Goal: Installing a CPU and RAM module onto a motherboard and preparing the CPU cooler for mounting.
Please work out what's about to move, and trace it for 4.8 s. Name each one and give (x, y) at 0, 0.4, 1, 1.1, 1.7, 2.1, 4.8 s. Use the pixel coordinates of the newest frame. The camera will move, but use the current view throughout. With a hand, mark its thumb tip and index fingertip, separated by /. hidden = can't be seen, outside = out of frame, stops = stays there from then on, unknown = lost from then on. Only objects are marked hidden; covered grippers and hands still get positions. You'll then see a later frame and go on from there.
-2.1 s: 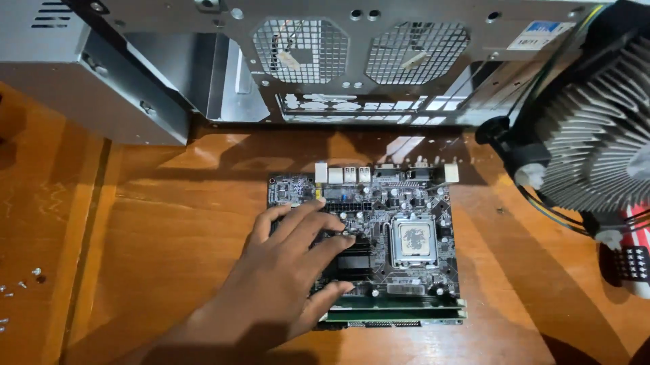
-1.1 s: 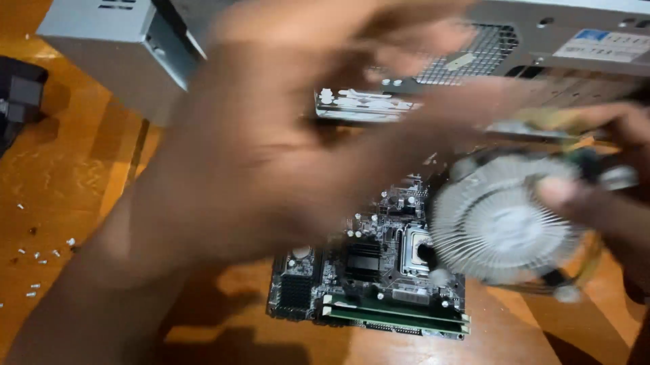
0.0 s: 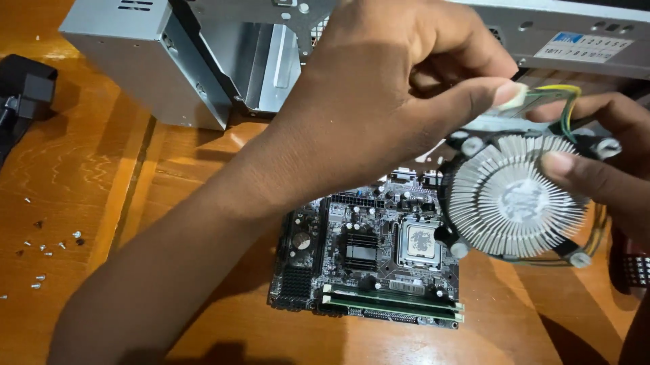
Intel CPU cooler with fan and heatsink: (520, 197) (527, 190) (488, 161) (476, 162) (433, 177) (425, 181) (416, 193)
left hand: (509, 87)/(499, 97) (488, 162)/(459, 109) (469, 169)/(453, 100) (463, 171)/(446, 103) (424, 193)/(423, 117) (418, 189)/(417, 122) (291, 156)/(306, 143)
right hand: (542, 161)/(541, 119) (552, 151)/(539, 118) (559, 128)/(573, 84) (587, 125)/(565, 94) (561, 140)/(524, 142) (553, 130)/(551, 116) (516, 210)/(517, 172)

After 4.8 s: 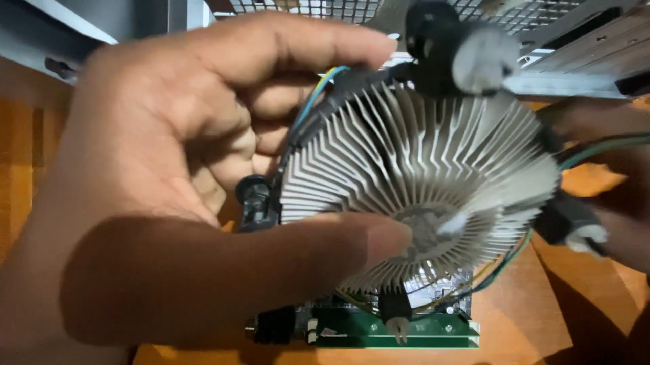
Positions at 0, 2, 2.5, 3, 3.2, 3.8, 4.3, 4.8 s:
Intel CPU cooler with fan and heatsink: (418, 188) hidden hidden (543, 206) (452, 227) (465, 298) (466, 266) (459, 259)
black motherboard with CPU and RAM: (366, 309) (370, 264) (354, 248) (342, 248) (346, 256) stops
left hand: (260, 147)/(280, 126) (296, 211)/(310, 178) (302, 186)/(306, 148) (302, 207)/(295, 137) (349, 332)/(346, 160) (377, 292)/(386, 255) (349, 222)/(360, 250) (364, 229)/(368, 228)

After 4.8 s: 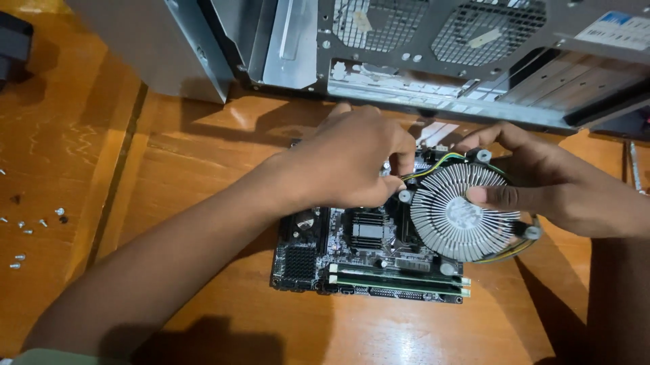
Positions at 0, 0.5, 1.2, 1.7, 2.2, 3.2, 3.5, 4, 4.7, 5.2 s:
Intel CPU cooler with fan and heatsink: (465, 211) (455, 217) (461, 210) (482, 216) (491, 217) (511, 180) (501, 213) (512, 198) (462, 221) (499, 211)
left hand: (397, 183)/(399, 183) (423, 149)/(426, 117) (438, 211)/(427, 152) (427, 221)/(472, 203) (471, 247)/(478, 242) (463, 166)/(456, 93) (477, 183)/(482, 152) (408, 210)/(399, 163) (394, 191)/(394, 177) (466, 223)/(443, 143)
right hand: (477, 198)/(453, 159) (476, 204)/(465, 170) (508, 197)/(487, 154) (552, 242)/(521, 143) (542, 237)/(505, 146) (599, 194)/(525, 183) (554, 216)/(498, 191) (559, 213)/(529, 202) (475, 226)/(509, 233) (507, 243)/(512, 194)

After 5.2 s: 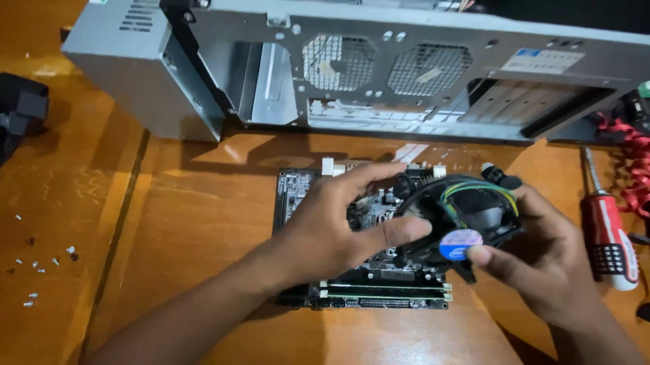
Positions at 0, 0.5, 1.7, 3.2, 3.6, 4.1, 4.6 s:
Intel CPU cooler with fan and heatsink: (457, 218) (435, 241) (428, 239) (425, 226) (423, 225) (422, 221) (408, 214)
left hand: (415, 228)/(404, 163) (395, 262)/(380, 188) (382, 270)/(371, 235) (383, 257)/(370, 219) (386, 257)/(369, 218) (385, 263)/(363, 260) (386, 251)/(357, 257)
right hand: (472, 247)/(473, 203) (448, 288)/(464, 207) (481, 237)/(489, 233) (493, 210)/(476, 216) (476, 223)/(477, 223) (387, 253)/(428, 242) (395, 239)/(423, 223)

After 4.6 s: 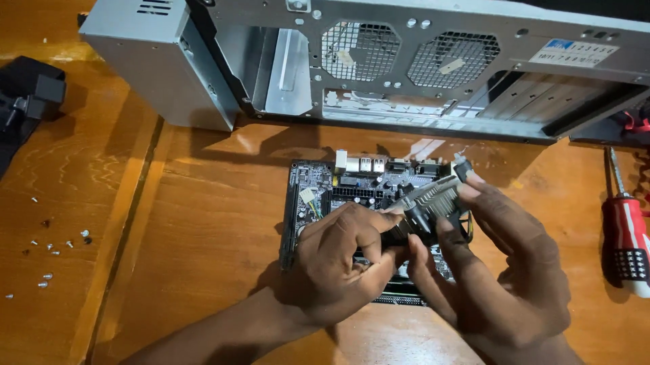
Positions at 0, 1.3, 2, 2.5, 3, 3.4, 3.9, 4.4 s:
Intel CPU cooler with fan and heatsink: (427, 210) (426, 207) (431, 215) (436, 210) (407, 216) (401, 208) (401, 211) (403, 218)
left hand: (402, 247)/(373, 252) (405, 243)/(371, 244) (389, 180)/(378, 147) (394, 234)/(395, 214) (387, 244)/(376, 201) (384, 246)/(373, 209) (380, 246)/(373, 207) (386, 247)/(377, 210)
right hand: (411, 235)/(443, 219) (410, 222)/(437, 213) (475, 257)/(512, 136) (480, 245)/(499, 143) (474, 234)/(521, 190) (394, 245)/(428, 226) (395, 241)/(433, 217) (400, 230)/(432, 222)

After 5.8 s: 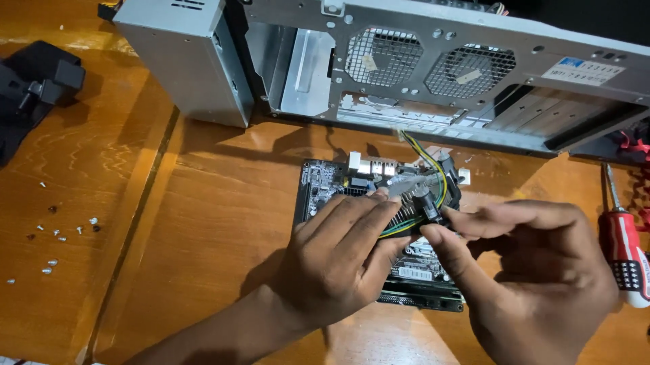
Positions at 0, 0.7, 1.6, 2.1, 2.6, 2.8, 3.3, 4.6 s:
Intel CPU cooler with fan and heatsink: (416, 203) (417, 206) (425, 230) (412, 196) (420, 221) (417, 223) (408, 217) (408, 218)
left hand: (405, 232)/(394, 202) (404, 233)/(396, 201) (409, 230)/(403, 212) (389, 222)/(367, 140) (408, 270)/(400, 180) (403, 262)/(396, 187) (407, 259)/(395, 184) (386, 216)/(360, 142)
right hand: (432, 231)/(490, 214) (429, 217)/(456, 213) (436, 237)/(458, 186) (469, 204)/(473, 180) (411, 247)/(437, 219) (420, 247)/(439, 222) (421, 227)/(436, 210) (365, 285)/(357, 261)

